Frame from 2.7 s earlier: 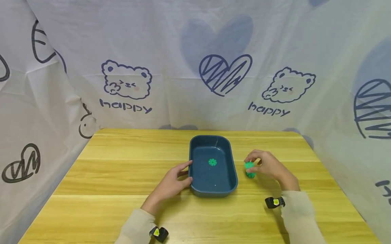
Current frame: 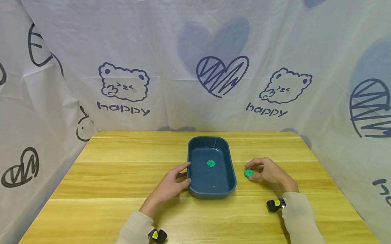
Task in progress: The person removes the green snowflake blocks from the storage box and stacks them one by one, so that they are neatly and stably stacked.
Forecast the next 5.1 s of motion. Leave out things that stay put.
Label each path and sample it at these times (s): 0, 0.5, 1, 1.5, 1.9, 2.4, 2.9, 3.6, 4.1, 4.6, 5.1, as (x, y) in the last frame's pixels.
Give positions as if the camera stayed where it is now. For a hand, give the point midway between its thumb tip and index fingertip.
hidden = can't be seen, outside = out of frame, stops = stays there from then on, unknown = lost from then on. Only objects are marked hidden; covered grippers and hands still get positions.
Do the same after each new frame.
green snowflake block: (211, 163) (211, 163) (211, 163) (211, 163) (210, 163) (209, 163) (207, 164) (205, 166) (204, 167) (202, 167) (203, 160)
right hand: (243, 170) (238, 160) (213, 152) (205, 157) (206, 160) (204, 163) (204, 163) (203, 163) (201, 165) (201, 164) (202, 158)

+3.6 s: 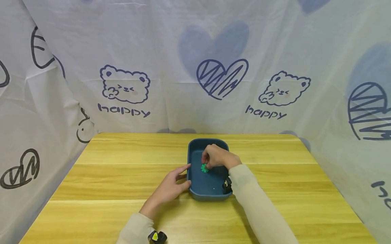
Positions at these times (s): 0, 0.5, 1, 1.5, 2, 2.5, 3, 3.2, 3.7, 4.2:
green snowflake block: (205, 168) (203, 169) (202, 169) (202, 162) (210, 158) (224, 161) (237, 163) (241, 165) (247, 169) (249, 173)
right hand: (202, 165) (201, 167) (200, 166) (202, 160) (210, 157) (222, 160) (236, 163) (239, 165) (245, 168) (247, 171)

